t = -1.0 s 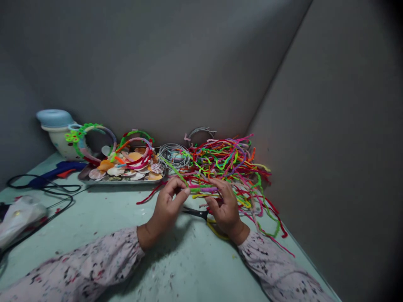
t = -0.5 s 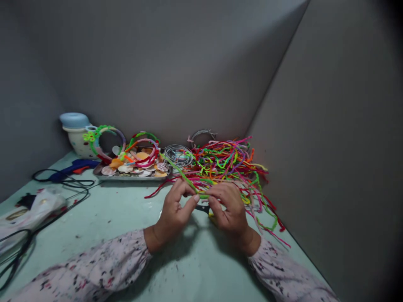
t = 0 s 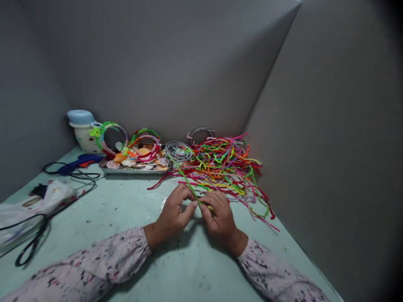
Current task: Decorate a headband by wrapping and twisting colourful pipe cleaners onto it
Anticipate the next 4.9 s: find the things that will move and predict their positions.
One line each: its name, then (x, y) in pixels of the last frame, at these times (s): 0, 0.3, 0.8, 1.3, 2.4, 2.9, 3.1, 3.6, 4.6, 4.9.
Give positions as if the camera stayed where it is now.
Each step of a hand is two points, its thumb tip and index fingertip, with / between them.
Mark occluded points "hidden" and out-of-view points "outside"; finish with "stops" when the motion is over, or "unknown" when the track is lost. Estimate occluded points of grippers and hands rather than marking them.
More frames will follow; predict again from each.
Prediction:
lime green pipe cleaner: (184, 177) (185, 179) (183, 178) (181, 178) (179, 177) (179, 177) (179, 177) (182, 181) (188, 186) (188, 186)
pile of colourful pipe cleaners: (222, 164) (222, 164) (222, 164) (224, 161) (225, 154) (224, 152) (224, 153) (225, 159) stops
left hand: (196, 201)/(195, 205) (195, 201)/(193, 207) (192, 202)/(191, 207) (188, 197)/(187, 204) (188, 197)/(186, 202) (187, 195)/(186, 201) (186, 193)/(185, 199) (189, 196)/(188, 202) (191, 201)/(190, 207) (191, 200)/(189, 208)
right hand: (203, 206)/(198, 204) (202, 207)/(198, 205) (210, 200)/(206, 197) (209, 186)/(206, 189) (220, 173)/(217, 173) (222, 171)/(217, 167) (217, 175)/(212, 174) (195, 203)/(193, 201) (198, 209)/(194, 208) (197, 211)/(193, 209)

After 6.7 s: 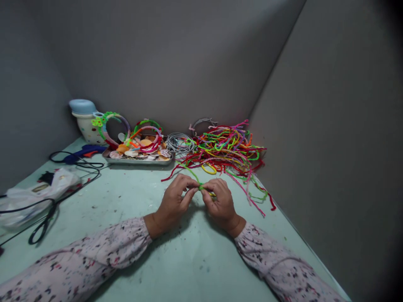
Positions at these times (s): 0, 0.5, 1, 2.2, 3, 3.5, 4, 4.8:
lime green pipe cleaner: (193, 174) (192, 176) (190, 177) (197, 186) stops

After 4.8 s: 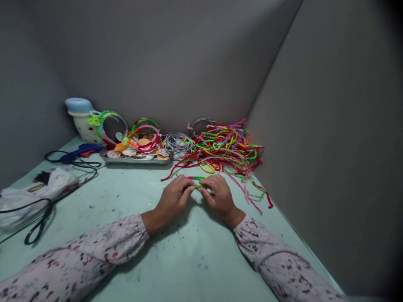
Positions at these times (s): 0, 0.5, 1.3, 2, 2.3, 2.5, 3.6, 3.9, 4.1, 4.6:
thin metal headband partly wrapped in coloured pipe cleaners: (196, 180) (197, 181) (197, 179) (196, 175) (196, 174) (196, 174) (198, 173) (200, 172) stops
left hand: (194, 187)/(195, 190) (194, 187)/(195, 190) (193, 186)/(195, 191) (194, 187)/(195, 193) (195, 187)/(197, 192) (194, 188)/(197, 192) (194, 187)/(196, 191) (188, 183)/(190, 177) (191, 185)/(196, 183) (195, 186)/(197, 187)
right hand: (200, 188)/(199, 185) (199, 189)/(198, 186) (199, 189)/(197, 188) (200, 189)/(198, 188) (200, 189)/(198, 188) (201, 189)/(198, 188) (201, 189)/(199, 189) (205, 183)/(204, 184) (207, 183)/(206, 183) (201, 187)/(200, 187)

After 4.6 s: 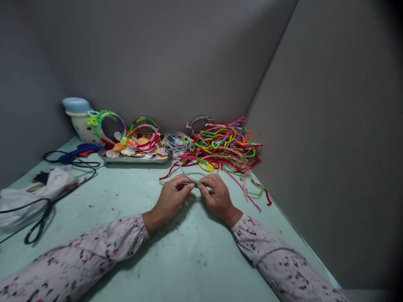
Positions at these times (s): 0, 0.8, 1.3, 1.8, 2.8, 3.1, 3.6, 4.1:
lime green pipe cleaner: (195, 183) (194, 185) (192, 185) (192, 184) (177, 198) (177, 203) (175, 207) (179, 193)
left hand: (194, 184)/(196, 186) (193, 185)/(192, 189) (192, 185)/(191, 191) (192, 185)/(190, 191) (190, 185)/(194, 185) (193, 184)/(195, 177) (193, 186)/(194, 182) (194, 186)/(195, 184)

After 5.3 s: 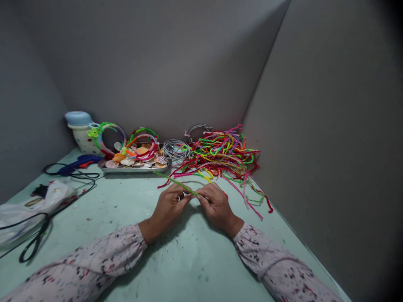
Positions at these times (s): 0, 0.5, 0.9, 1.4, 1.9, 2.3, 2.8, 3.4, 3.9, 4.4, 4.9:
lime green pipe cleaner: (183, 185) (179, 179) (178, 178) (183, 181) (186, 184) (186, 184) (185, 184) (187, 178) (187, 178) (187, 180) (187, 183)
left hand: (192, 194)/(193, 195) (193, 195)/(192, 197) (192, 194)/(190, 199) (192, 195)/(190, 201) (191, 192)/(190, 199) (191, 194)/(188, 201) (191, 195)/(187, 203) (190, 195)/(191, 193) (192, 196)/(194, 194) stops

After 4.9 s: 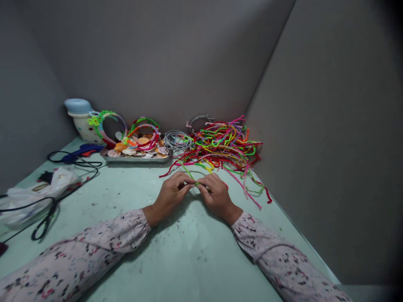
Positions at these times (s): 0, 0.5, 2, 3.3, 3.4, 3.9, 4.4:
lime green pipe cleaner: (188, 172) (188, 175) (195, 183) stops

